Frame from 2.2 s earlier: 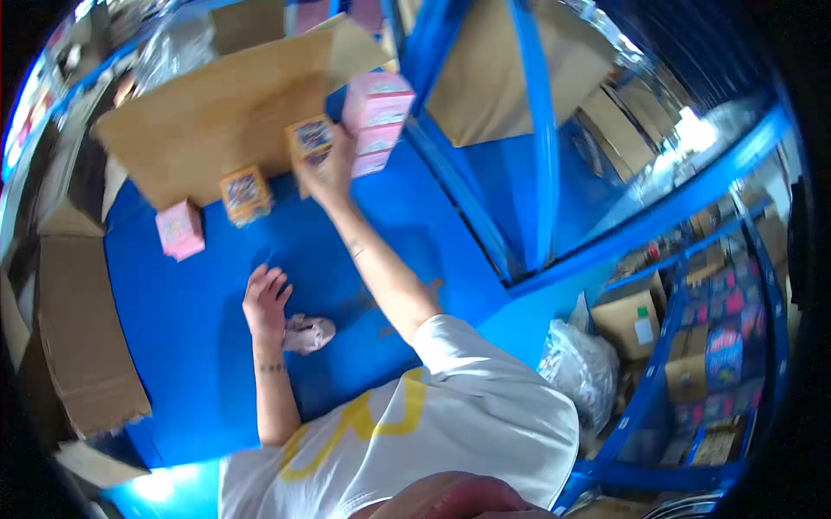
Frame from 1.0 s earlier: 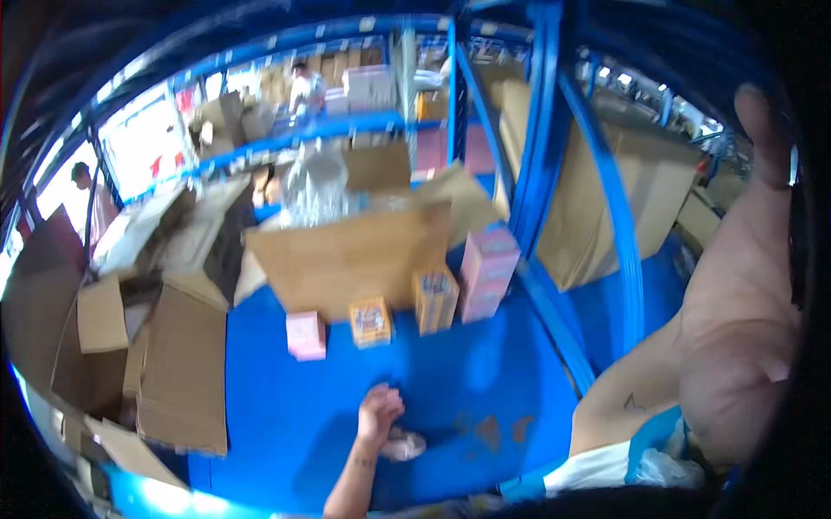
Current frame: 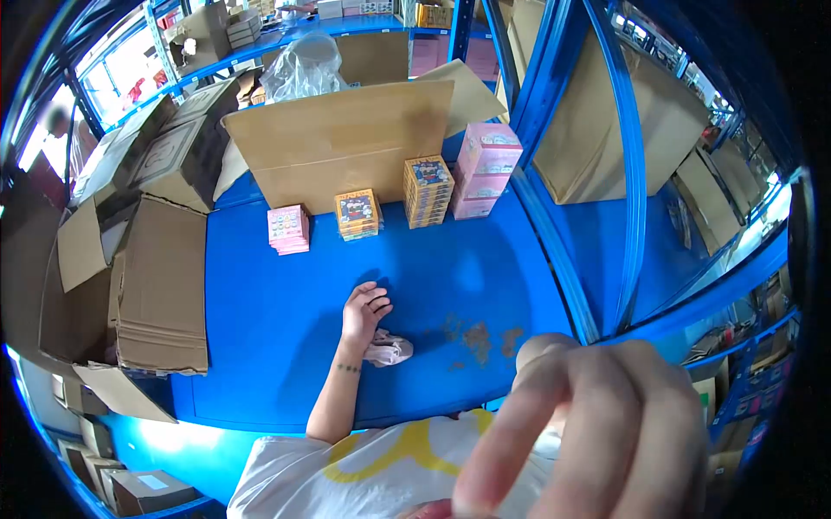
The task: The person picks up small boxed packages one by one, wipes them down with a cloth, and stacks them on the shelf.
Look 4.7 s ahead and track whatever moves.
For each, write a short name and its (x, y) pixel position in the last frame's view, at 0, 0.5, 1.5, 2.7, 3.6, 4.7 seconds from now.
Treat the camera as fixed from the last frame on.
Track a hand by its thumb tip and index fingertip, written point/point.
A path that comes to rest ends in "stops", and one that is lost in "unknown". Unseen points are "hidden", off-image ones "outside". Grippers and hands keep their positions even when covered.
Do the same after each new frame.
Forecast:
pale pink cloth: (388, 349) (388, 349) (388, 349) (402, 324) (439, 314) (370, 299)
orange cartoon box: (356, 208) (356, 208) (356, 208) (356, 208) (333, 221) (368, 274)
left hand: (369, 293)/(373, 284) (373, 294)/(374, 284) (376, 297)/(379, 288) (384, 302)/(376, 285) (354, 234)/(337, 222) (347, 272)/(367, 253)

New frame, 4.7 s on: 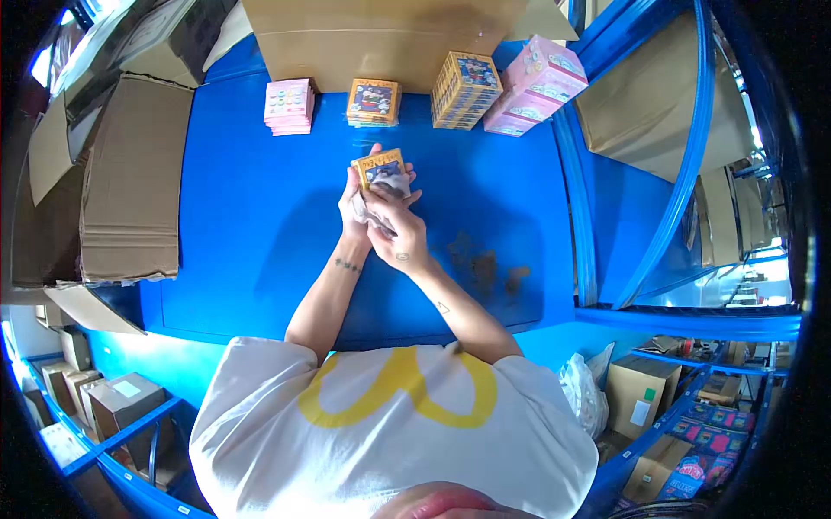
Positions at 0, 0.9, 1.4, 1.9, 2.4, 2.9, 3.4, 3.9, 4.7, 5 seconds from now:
pale pink cloth: (380, 204) (414, 172) (412, 201) (421, 167) (432, 207) (407, 196) (421, 239) (405, 187) (379, 238) (413, 202)
orange cartoon box: (382, 173) (388, 192) (401, 189) (388, 197) (389, 197) (399, 216) (392, 195) (403, 191) (392, 199) (386, 206)
left hand: (356, 166)/(384, 147) (362, 172)/(395, 159) (375, 177)/(412, 165) (362, 178)/(396, 163) (368, 177)/(397, 175) (394, 181)/(409, 186) (375, 175)/(395, 176) (366, 178)/(402, 168) (360, 171)/(400, 164) (360, 175)/(393, 173)
right hand: (377, 212)/(374, 189) (399, 210)/(388, 192) (391, 222)/(380, 204) (402, 198)/(393, 177) (434, 223)/(436, 194) (415, 207)/(403, 197) (433, 245)/(420, 234) (390, 207)/(378, 188) (390, 255)/(380, 232) (422, 215)/(417, 187)

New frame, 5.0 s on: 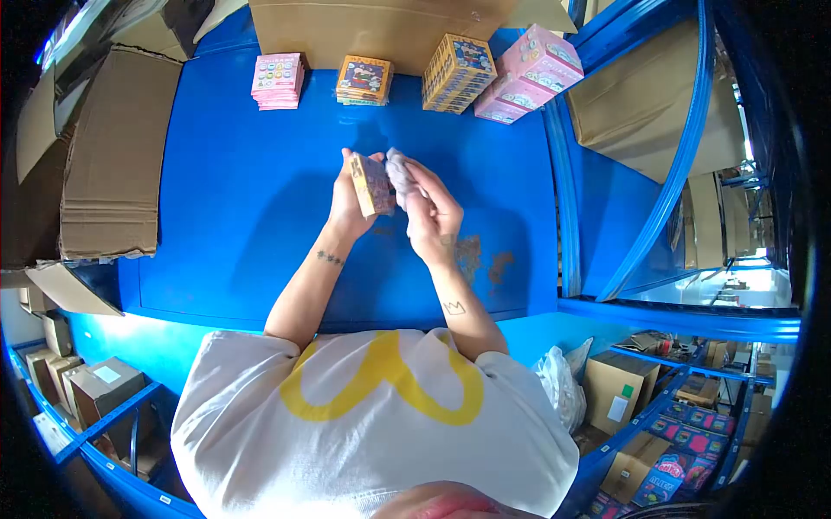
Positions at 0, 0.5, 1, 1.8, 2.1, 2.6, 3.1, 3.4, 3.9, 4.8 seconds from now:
pale pink cloth: (401, 178) (369, 212) (402, 217) (493, 197) (444, 177) (459, 175) (396, 233) stops
orange cartoon box: (371, 184) (371, 177) (405, 166) (415, 169) (413, 183) (418, 179) (388, 153) (397, 150) (477, 50) (473, 50)
left hand: (346, 152)/(381, 151) (347, 157)/(369, 162) (384, 168)/(379, 149) (395, 186)/(393, 165) (400, 192)/(409, 175) (396, 191)/(405, 173) (366, 162)/(367, 148) (368, 159)/(375, 147) (372, 162)/(386, 159) (374, 168)/(385, 163)
right hand: (409, 193)/(405, 163) (387, 219)/(371, 202) (418, 210)/(412, 190) (490, 196)/(495, 173) (439, 190)/(437, 166) (454, 186)/(457, 165) (389, 193)/(409, 166) (392, 182)/(412, 155) (457, 64)/(480, 57) (451, 67)/(479, 55)

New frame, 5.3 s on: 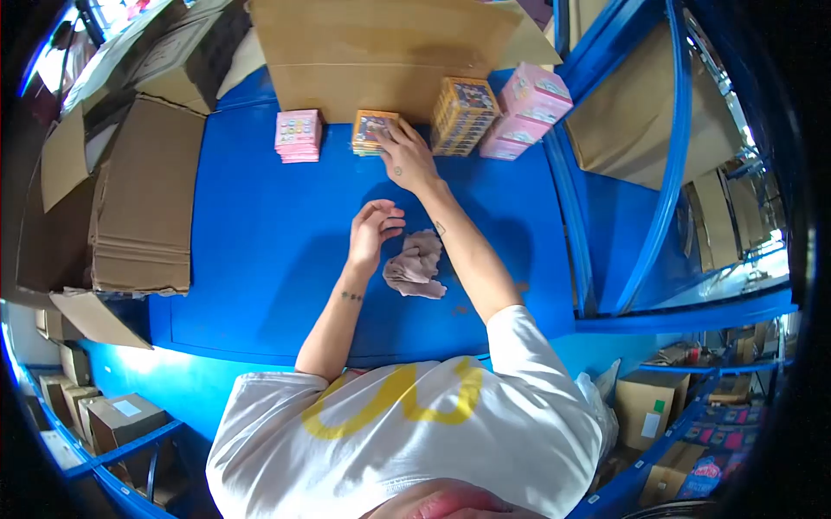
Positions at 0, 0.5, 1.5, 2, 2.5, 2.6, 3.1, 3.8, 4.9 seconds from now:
pale pink cloth: (415, 265) (415, 265) (406, 205) (409, 233) (407, 206) (420, 209) (438, 213) (414, 246) (400, 203)
orange cartoon box: (375, 128) (372, 210) (392, 224) (409, 226) (397, 228) (395, 223) (381, 209) (398, 220) (420, 198)
left hand: (381, 210)/(389, 204) (340, 191)/(370, 178) (366, 204)/(398, 194) (377, 206)/(407, 195) (381, 203)/(412, 193) (372, 200)/(403, 189) (374, 201)/(395, 193) (387, 206)/(392, 197) (395, 210)/(409, 194)
right hand: (387, 147)/(382, 129) (395, 245)/(388, 224) (400, 223)/(394, 203) (401, 249)/(393, 227) (406, 227)/(398, 205) (418, 222)/(413, 202) (438, 208)/(438, 192) (416, 243)/(414, 232) (408, 208)/(406, 182)

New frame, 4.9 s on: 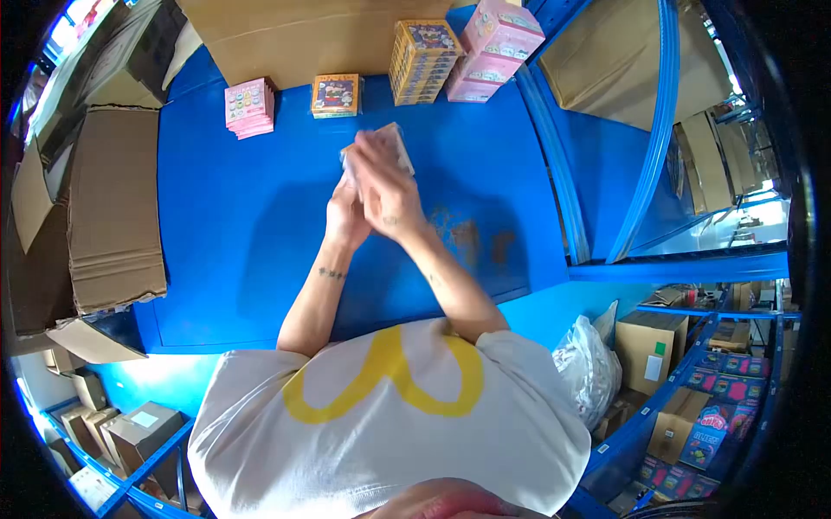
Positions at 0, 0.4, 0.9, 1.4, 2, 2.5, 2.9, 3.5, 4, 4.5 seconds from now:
pale pink cloth: (356, 162) (365, 203) (400, 227) (406, 246) (402, 212) (389, 258) stops
orange cartoon box: (383, 153) (351, 152) (377, 179) (358, 167) (381, 180) (353, 169) (365, 161) (434, 30) stops
left hand: (355, 169)/(370, 150) (327, 164)/(344, 145) (358, 202)/(366, 143) (376, 196)/(340, 141) (389, 205)/(370, 153) (347, 171)/(344, 163) (353, 168)/(351, 158) (334, 164)/(349, 158) (331, 165)/(343, 158) (332, 165)/(341, 158)
right hand: (369, 166)/(361, 138) (367, 210)/(360, 190) (410, 193)/(405, 177) (411, 220)/(396, 206) (406, 206)/(394, 197) (373, 213)/(384, 177) (370, 201)/(382, 165) (421, 58)/(444, 36) (413, 53)/(438, 38) (408, 52)/(433, 37)

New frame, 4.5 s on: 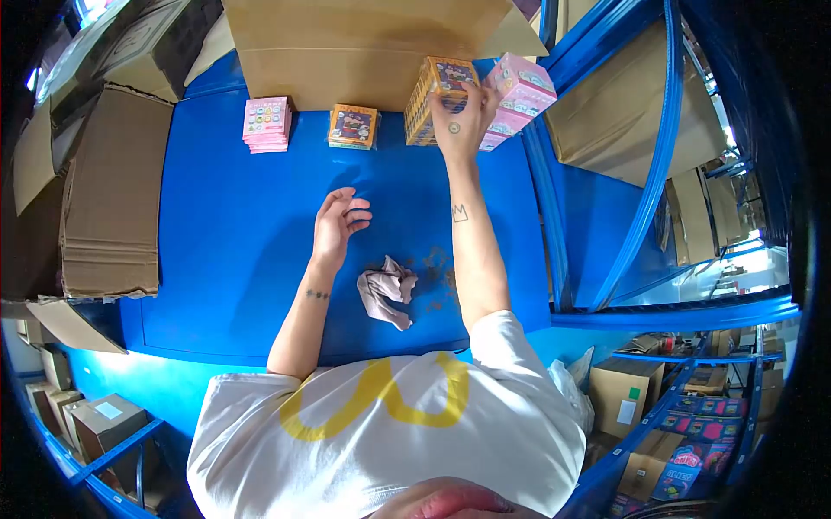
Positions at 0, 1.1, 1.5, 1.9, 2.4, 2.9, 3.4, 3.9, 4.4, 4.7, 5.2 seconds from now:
pale pink cloth: (387, 291) (387, 291) (387, 291) (387, 291) (387, 291) (387, 291) (387, 291) (387, 291) (388, 277) (394, 236) (305, 226)
orange cartoon box: (353, 125) (353, 125) (353, 125) (353, 125) (353, 125) (353, 125) (349, 130) (348, 130) (311, 193) stops
left hand: (344, 197)/(353, 191) (353, 201)/(361, 195) (351, 201)/(358, 194) (354, 201)/(360, 196) (356, 204)/(363, 197) (347, 201)/(354, 193) (341, 198)/(347, 190) (316, 187)/(332, 176) (277, 184)/(311, 160) (283, 184)/(318, 161) (287, 188)/(318, 168)
right hand: (431, 97)/(457, 87) (439, 117)/(424, 128) (438, 129)/(429, 130) (460, 106)/(446, 102) (429, 141)/(418, 139) (372, 138)/(374, 141) (370, 139)/(369, 142) (378, 147)/(374, 150) (368, 298)/(363, 276) (390, 245)/(398, 217) (317, 255)/(299, 238)

